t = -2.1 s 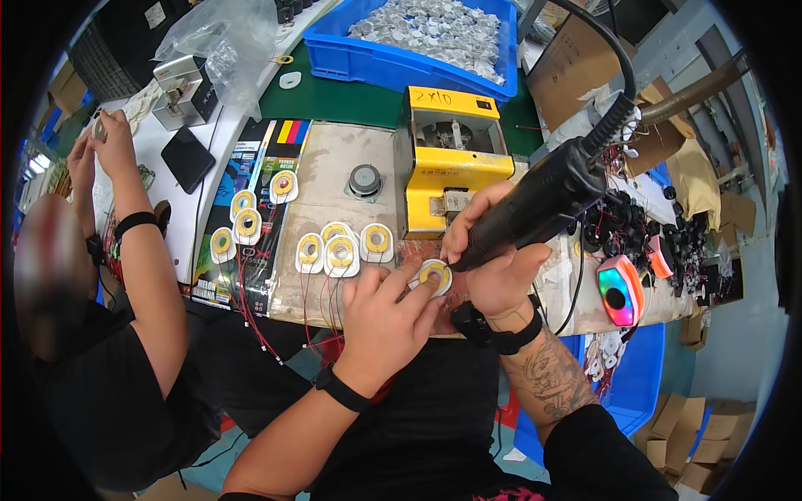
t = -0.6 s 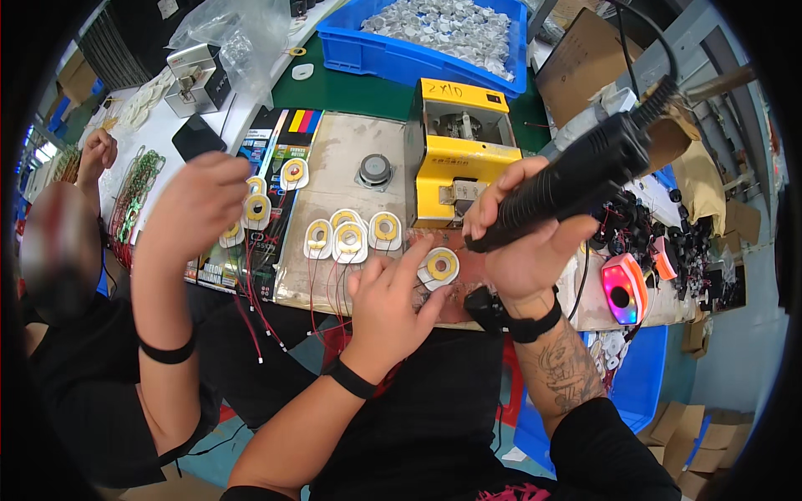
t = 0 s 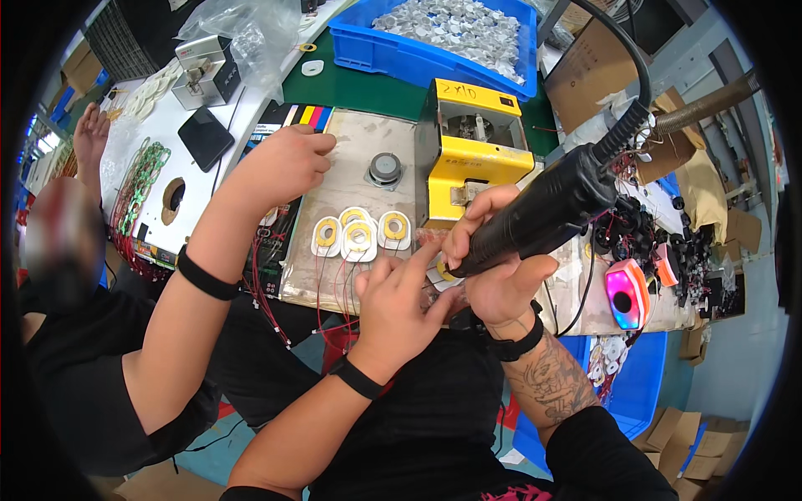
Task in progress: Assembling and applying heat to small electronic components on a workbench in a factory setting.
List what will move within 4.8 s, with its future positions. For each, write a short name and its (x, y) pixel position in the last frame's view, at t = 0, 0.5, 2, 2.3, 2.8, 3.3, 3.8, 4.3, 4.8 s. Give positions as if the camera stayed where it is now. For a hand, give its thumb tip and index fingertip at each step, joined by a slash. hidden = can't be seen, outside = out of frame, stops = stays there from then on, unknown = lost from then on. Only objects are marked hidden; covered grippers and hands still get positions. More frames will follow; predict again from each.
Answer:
black electric screwdriver: (536, 213) (518, 224) (591, 289) (588, 287) (597, 281) (640, 234) (583, 165) (571, 168) (571, 200)
white and yellow wired component: (442, 272) (438, 273) (388, 224) stops
white and yellow wired component: hidden (292, 166) (301, 159) (304, 161) (300, 163) (344, 208) (431, 295) (455, 272) (454, 270)
left hand: (449, 294)/(436, 242) (449, 293)/(437, 250) (316, 178)/(298, 167) (317, 177)/(299, 169) (331, 173)/(313, 165) (216, 140)/(217, 134) (421, 315)/(421, 291) (444, 301)/(446, 281) (445, 299)/(447, 279)
right hand: (562, 278)/(475, 204) (542, 289)/(464, 221) (565, 324)/(557, 284) (549, 319)/(551, 281) (570, 301)/(566, 269) (673, 286)/(597, 205) (629, 208)/(542, 150) (610, 197)/(526, 161) (626, 235)/(522, 197)

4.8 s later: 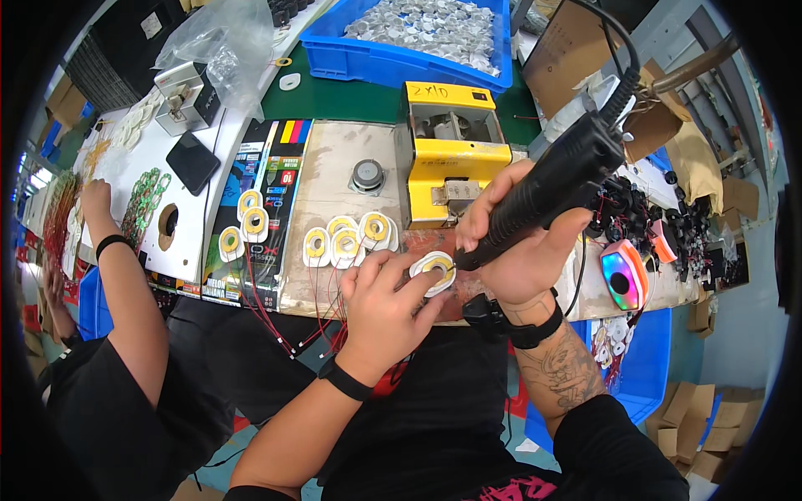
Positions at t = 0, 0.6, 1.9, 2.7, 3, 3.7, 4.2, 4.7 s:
black electric screwdriver: (545, 190) (572, 208) (540, 228) (603, 263) (620, 272) (609, 252) (535, 165) (529, 152)
left hand: (436, 298)/(435, 279) (445, 296)/(441, 282) (443, 292)/(432, 279) (466, 319)/(468, 302) (497, 316)/(502, 299) (489, 314)/(491, 303) (454, 342)/(458, 321) (423, 309)/(418, 282)
right hand: (604, 220)/(497, 192) (655, 259)/(517, 210) (566, 275)/(497, 220) (641, 308)/(587, 243) (664, 327)/(594, 245) (667, 311)/(578, 230) (612, 201)/(510, 145) (574, 181)/(492, 148)

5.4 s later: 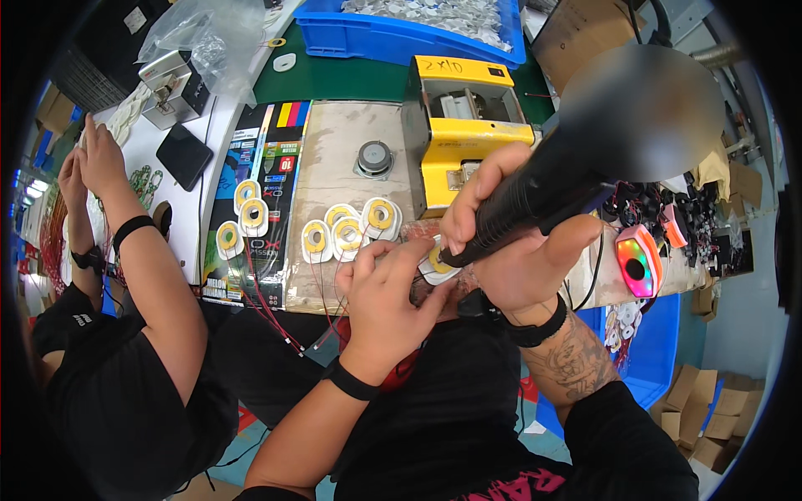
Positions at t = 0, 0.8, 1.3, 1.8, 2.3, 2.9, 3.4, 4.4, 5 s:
black electric screwdriver: (533, 194) (546, 188) (529, 198) (556, 212) (542, 224) (532, 203) (632, 263) (577, 154) (600, 143)
white and yellow wired component: (439, 261) (438, 261) (435, 266) (438, 262) (438, 262) (437, 261) (316, 218) (303, 217) (303, 217)
left hand: (442, 287)/(430, 243) (443, 286)/(432, 251) (444, 288)/(430, 250) (446, 286)/(430, 261) (443, 288)/(435, 255) (443, 283)/(431, 257) (342, 236)/(315, 223) (442, 277)/(446, 261) (442, 279)/(447, 262)
right hand: (618, 240)/(484, 181) (624, 248)/(487, 189) (576, 269)/(460, 205) (628, 289)/(484, 201) (599, 302)/(478, 215) (608, 282)/(481, 203) (678, 311)/(599, 245) (638, 188)/(523, 147) (662, 191)/(543, 126)

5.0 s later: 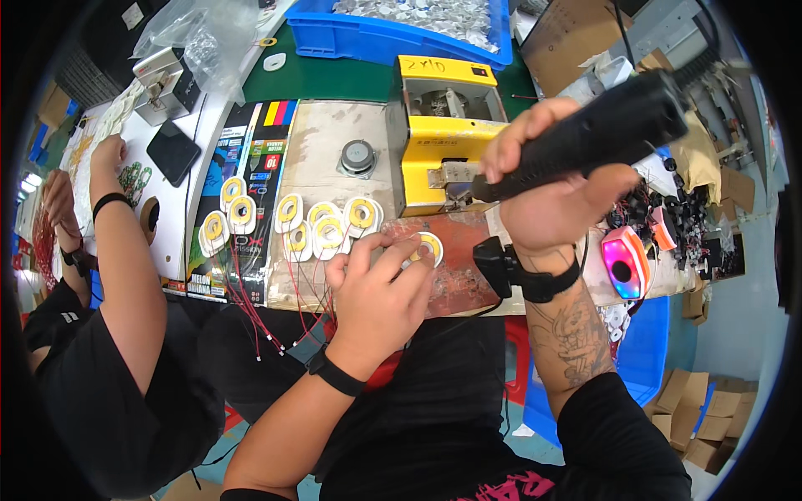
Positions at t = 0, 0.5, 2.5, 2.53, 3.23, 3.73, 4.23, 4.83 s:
black electric screwdriver: (583, 138) (573, 148) (516, 176) (521, 173) (549, 137) (528, 192) (532, 194) (541, 203)
left hand: (426, 277)/(430, 260) (426, 278)/(428, 261) (428, 271)/(425, 260) (428, 271)/(424, 260) (434, 276)/(428, 260) (433, 277)/(415, 241) (434, 278)/(420, 246) (422, 269)/(422, 261)
right hand: (647, 185)/(526, 123) (644, 198)/(528, 133) (566, 230)/(469, 178) (572, 226)/(472, 175) (600, 174)/(509, 128) (592, 259)/(465, 185) (598, 261)/(471, 188) (625, 274)/(487, 194)

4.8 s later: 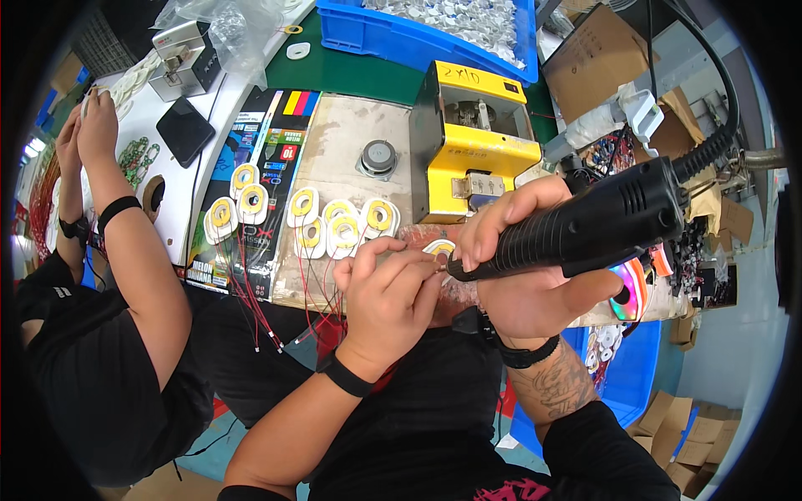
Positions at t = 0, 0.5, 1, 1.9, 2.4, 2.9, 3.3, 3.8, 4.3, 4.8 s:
black electric screwdriver: (570, 225) (565, 228) (545, 220) (628, 302) (605, 299) (591, 312) (579, 321) (582, 321) (593, 311) (581, 310)
white and yellow wired component: (440, 254) (438, 253) (437, 263) (352, 212) (330, 194) stops
stack of white and yellow wired components: (222, 217) (222, 217) (222, 217) (222, 217) (222, 217) (217, 214) (207, 226) (211, 223) (217, 235) (216, 245)
left hand: (434, 277)/(435, 268) (435, 280)/(433, 270) (445, 286)/(434, 254) (366, 243)/(348, 225) (305, 224)/(286, 206) (242, 220)/(222, 210) (234, 234)/(217, 224) (235, 229)/(217, 219) (236, 241)/(219, 232) (240, 250)/(224, 242)
right hand: (640, 297)/(517, 210) (625, 298)/(510, 215) (590, 286)/(488, 208) (664, 354)/(594, 283) (630, 330)/(582, 286) (618, 348)/(565, 298) (607, 360)/(555, 304) (611, 353)/(556, 306) (615, 341)/(565, 303) (605, 336)/(558, 291)

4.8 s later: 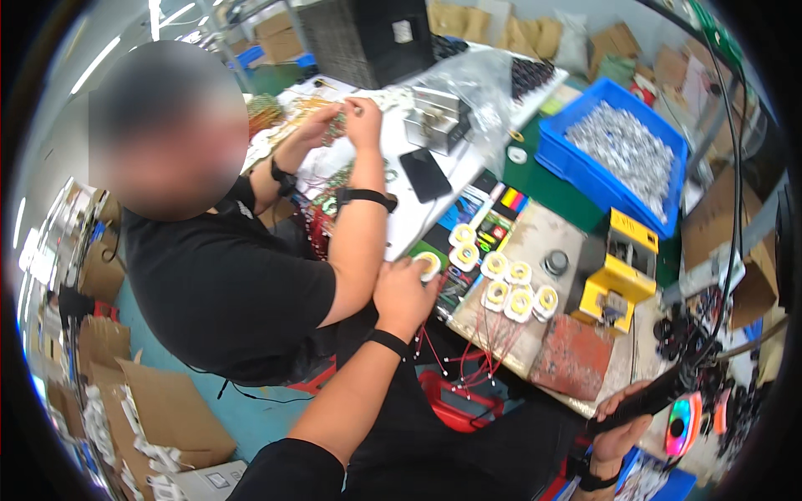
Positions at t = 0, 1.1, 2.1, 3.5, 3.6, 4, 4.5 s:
black electric screwdriver: (645, 401) (647, 402) (650, 397) (706, 304) (703, 296) (671, 283) (673, 298)
stack of white and yellow wired components: (426, 264) (418, 268) (414, 264) (416, 342) (437, 359) (552, 360) (569, 341)
left hand: (433, 278)/(425, 266) (427, 280)/(417, 267) (423, 271)/(404, 263) (394, 350)/(405, 332) (417, 373)/(424, 354) (541, 385)/(547, 365) (561, 362)/(565, 346)
right hand: (654, 419)/(636, 388) (655, 420)/(633, 392) (651, 419)/(635, 385) (711, 348)/(676, 297) (709, 330)/(673, 282) (677, 306)/(645, 270) (687, 331)/(644, 286)

